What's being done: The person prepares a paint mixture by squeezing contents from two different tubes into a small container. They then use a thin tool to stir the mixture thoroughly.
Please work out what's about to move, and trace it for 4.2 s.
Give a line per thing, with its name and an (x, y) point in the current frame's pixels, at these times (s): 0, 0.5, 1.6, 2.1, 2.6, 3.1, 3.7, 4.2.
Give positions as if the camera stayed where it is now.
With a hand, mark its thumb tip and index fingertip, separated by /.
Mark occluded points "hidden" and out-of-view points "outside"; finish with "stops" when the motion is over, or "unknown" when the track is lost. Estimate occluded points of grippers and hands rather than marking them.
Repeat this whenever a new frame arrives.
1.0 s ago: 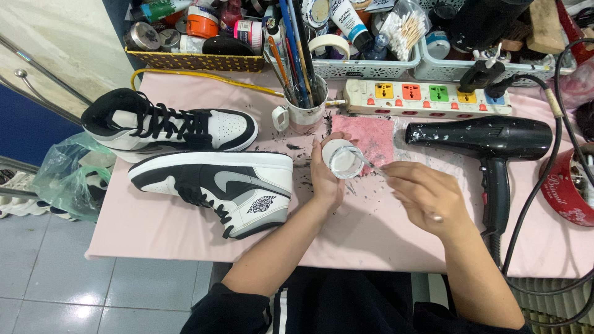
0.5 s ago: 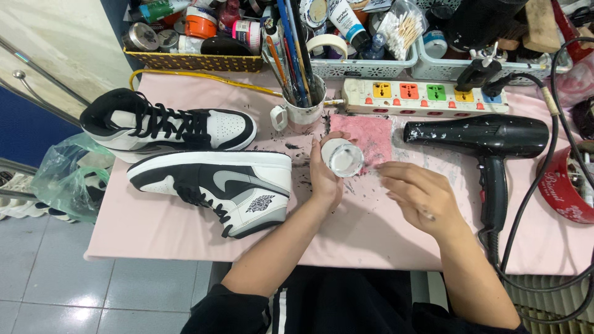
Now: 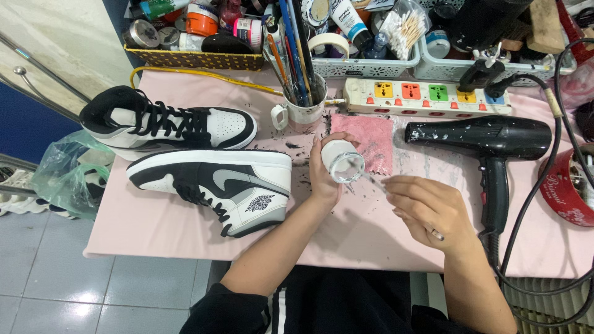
small glass jar of white-grey paint: (343, 162) (353, 167) (359, 164) (360, 171) (352, 171) (351, 168) (359, 171) (362, 168)
thin metal stirring tool: (399, 204) (401, 206) (407, 187) (418, 203) (400, 221) (422, 211) (438, 213) (440, 190)
left hand: (315, 140)/(343, 136) (324, 141)/(356, 144) (334, 138)/(362, 148) (345, 144)/(374, 153) (340, 140)/(367, 147) (328, 136)/(360, 143) (330, 141)/(368, 149) (334, 141)/(361, 147)
right hand: (392, 205)/(394, 198) (393, 214)/(394, 201) (396, 190)/(403, 183) (407, 194)/(420, 197) (385, 224)/(389, 210) (421, 214)/(419, 209) (440, 215)/(435, 209) (450, 186)/(446, 186)

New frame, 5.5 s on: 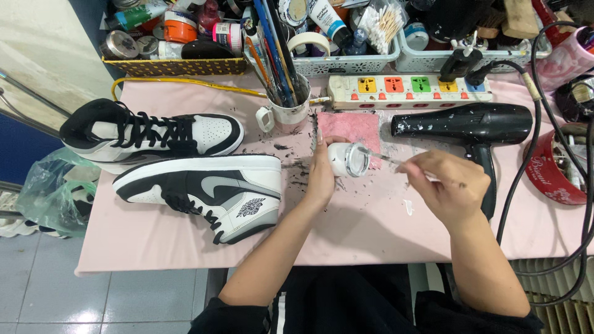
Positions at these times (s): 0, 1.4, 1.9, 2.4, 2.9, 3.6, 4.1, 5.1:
small glass jar of white-grey paint: (349, 160) (362, 170) (365, 169) (365, 160) (314, 144) (408, 158) (403, 162) (403, 162)
thin metal stirring tool: (408, 167) (466, 191) (466, 188) (448, 152) (428, 160) (460, 149) (456, 160) (444, 167)
left hand: (319, 138)/(345, 143) (357, 161)/(363, 151) (350, 155)/(366, 152) (349, 153)/(364, 140) (330, 156)/(297, 130) (421, 181)/(399, 147) (331, 223)/(328, 202) (232, 225)/(211, 218)
right hand: (403, 160)/(419, 166) (519, 191)/(502, 196) (508, 183)/(495, 193) (492, 168)/(472, 164) (446, 167)/(442, 167) (481, 173)/(478, 171) (475, 174)/(465, 176) (465, 176)/(459, 181)

